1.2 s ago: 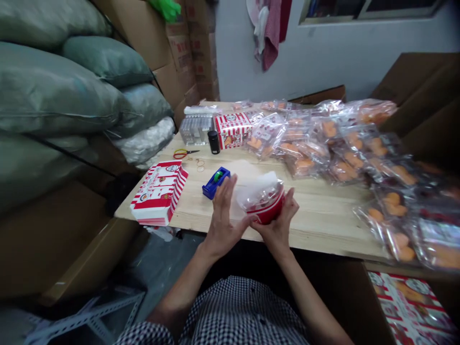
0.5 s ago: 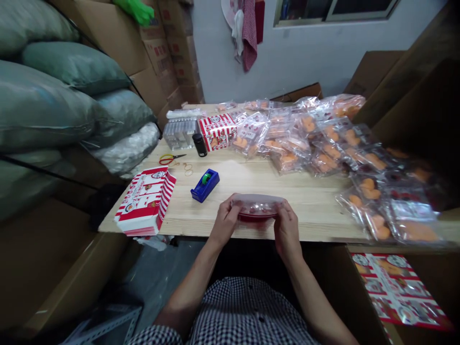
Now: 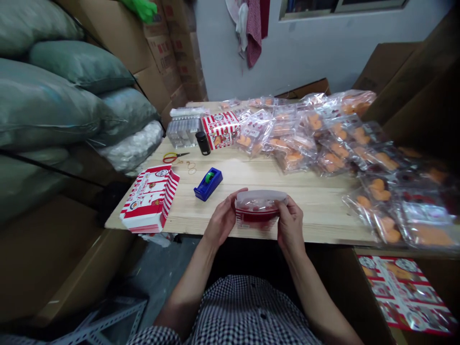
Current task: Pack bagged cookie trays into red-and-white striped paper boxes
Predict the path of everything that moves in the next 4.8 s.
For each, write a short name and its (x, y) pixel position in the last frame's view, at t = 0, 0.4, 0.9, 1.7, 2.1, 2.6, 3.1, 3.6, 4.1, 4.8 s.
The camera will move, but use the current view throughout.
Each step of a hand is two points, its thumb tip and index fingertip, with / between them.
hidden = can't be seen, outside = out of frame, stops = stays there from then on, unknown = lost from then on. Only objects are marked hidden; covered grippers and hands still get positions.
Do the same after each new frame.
red-and-white striped paper box: (257, 212) (257, 215) (259, 269) (256, 271) stops
cookie tray in clear bag: (257, 204) (259, 207) (261, 240) hidden hidden hidden hidden hidden hidden hidden
left hand: (238, 199)/(247, 192) (246, 201)/(252, 202) (246, 234)/(247, 240) (245, 237)/(251, 233) (246, 240)/(253, 240) (251, 235)/(258, 233) (251, 238)/(257, 237) (247, 246)/(255, 236) (260, 237)/(258, 238) (260, 242)/(271, 240)
right hand: (276, 202)/(275, 203) (284, 200)/(274, 199) (291, 253)/(282, 239) (275, 247)/(269, 235) (275, 244)/(269, 244) (268, 238)/(261, 234) (267, 240)/(261, 237) (274, 246)/(264, 234) (265, 244)/(258, 230) (268, 244)/(260, 231)

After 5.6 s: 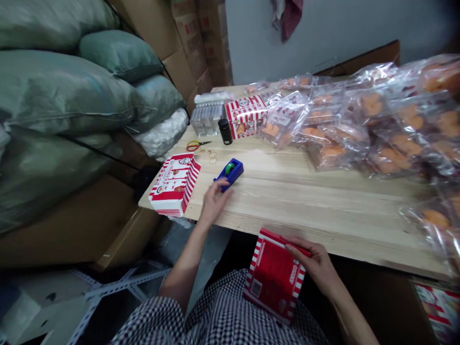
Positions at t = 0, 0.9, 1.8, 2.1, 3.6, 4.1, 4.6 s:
red-and-white striped paper box: (275, 274) (278, 216) (272, 216) (271, 215) hidden hidden hidden
red-and-white striped paper box: (175, 179) (175, 179) (175, 179) (175, 179) hidden (178, 177) (208, 165)
left hand: (233, 193)/(232, 187) (217, 184)/(217, 187) (271, 210)/(251, 186) (268, 206)/(254, 185) unknown
right hand: (287, 247)/(281, 238) (291, 214)/(285, 204) (281, 223)/(277, 207) (282, 219)/(275, 207) unknown

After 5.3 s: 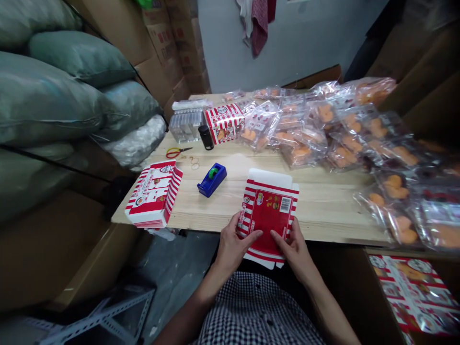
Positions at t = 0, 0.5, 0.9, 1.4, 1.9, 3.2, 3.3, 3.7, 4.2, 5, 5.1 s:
red-and-white striped paper box: (267, 217) (273, 221) (274, 236) (262, 263) (266, 247) (264, 260) (264, 261) (267, 273) (268, 268) (265, 277) (264, 276)
left hand: (261, 232)/(250, 214) (261, 231)/(261, 224) (258, 239)/(260, 232) (246, 226)/(240, 211) (238, 214)/(239, 215) (249, 218)/(250, 212) (248, 221)/(251, 217) (252, 231)/(253, 233) (258, 225)/(261, 225) (253, 244)/(261, 234) (252, 242)/(259, 233)
right hand: (274, 231)/(281, 211) (274, 235)/(280, 214) (278, 233)/(275, 223) (270, 249)/(262, 239) (277, 229)/(277, 209) (272, 220)/(268, 213) (274, 222)/(269, 218) (279, 235)/(274, 235) (273, 228)/(266, 223) (273, 242)/(267, 235) (270, 240)/(265, 233)

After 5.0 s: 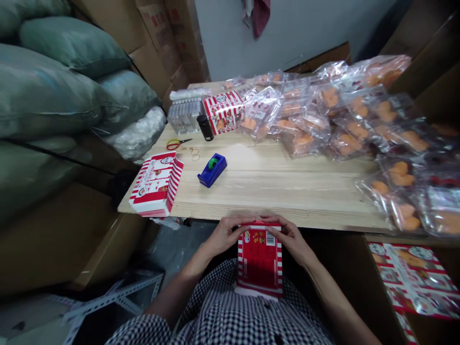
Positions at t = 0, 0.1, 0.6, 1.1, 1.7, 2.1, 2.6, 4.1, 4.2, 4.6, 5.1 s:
red-and-white striped paper box: (259, 259) (259, 258) (272, 243) (276, 233) (266, 192) (264, 193) (274, 206) (253, 188) (252, 189) (253, 189) (247, 191)
cookie tray in clear bag: (444, 209) (444, 209) (444, 209) (444, 209) (444, 209) (444, 209) (444, 209) outside (450, 188) (333, 170) (193, 209)
left hand: (251, 230)/(259, 221) (250, 229)/(258, 220) (208, 172)/(205, 177) (202, 181)/(202, 181) (252, 188)/(250, 185) (264, 191)/(247, 174) (264, 190)/(267, 175) (241, 184)/(242, 177) (240, 184)/(241, 177) (248, 185)/(237, 162) (190, 214)/(191, 208)
right hand: (271, 229)/(265, 223) (268, 227)/(264, 221) (289, 216)/(288, 209) (301, 212)/(301, 202) (277, 202)/(273, 193) (276, 206)/(272, 197) (286, 198)/(284, 190) outside unknown

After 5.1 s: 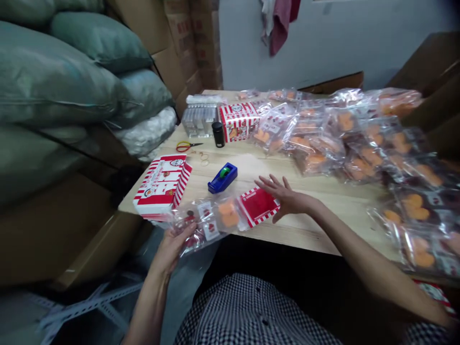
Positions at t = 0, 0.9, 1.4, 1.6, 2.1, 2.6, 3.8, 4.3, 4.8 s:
red-and-white striped paper box: (259, 205) (266, 220) (268, 221) (269, 220) (270, 221) (270, 218) (278, 228) (290, 225) (287, 225)
cookie tray in clear bag: (208, 221) (215, 234) (217, 227) (218, 226) (220, 224) (230, 216) (282, 209) (291, 220) (290, 222)
left hand: (199, 225)/(199, 217) (212, 233)/(213, 227) (214, 226)/(217, 221) (215, 224)/(218, 216) (215, 221)/(220, 211) (228, 212)/(226, 203) (274, 223)/(276, 207) (273, 217)/(277, 212) (268, 215)/(274, 202)
right hand: (270, 222)/(254, 185) (263, 242)/(248, 203) (265, 243)/(250, 208) (265, 242)/(250, 208) (265, 242)/(251, 207) (263, 235)/(254, 204) (297, 225)/(311, 203) (318, 227)/(322, 215) (304, 224)/(304, 221)

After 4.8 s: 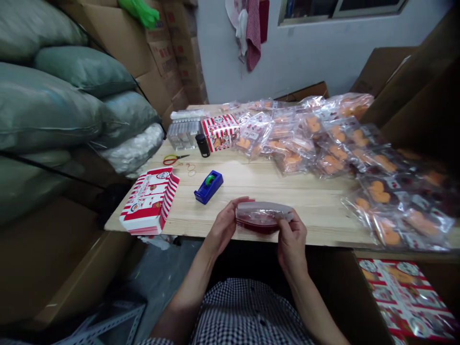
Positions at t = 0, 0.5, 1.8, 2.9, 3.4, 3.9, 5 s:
red-and-white striped paper box: (262, 219) (262, 217) (253, 281) (255, 277) (254, 278) (252, 281) (250, 281)
cookie tray in clear bag: (262, 216) (262, 213) (253, 246) hidden hidden hidden hidden
left hand: (242, 211)/(250, 200) (246, 212)/(252, 206) (237, 244)/(245, 239) (249, 243)/(258, 236) (248, 241)/(253, 238) (244, 241)/(251, 241) (237, 251)/(246, 244)
right hand: (277, 216)/(278, 214) (276, 215)/(277, 213) (270, 245)/(267, 242) (267, 244)/(259, 237) (261, 241)/(259, 238) (264, 243)/(256, 238) (253, 254)/(247, 243)

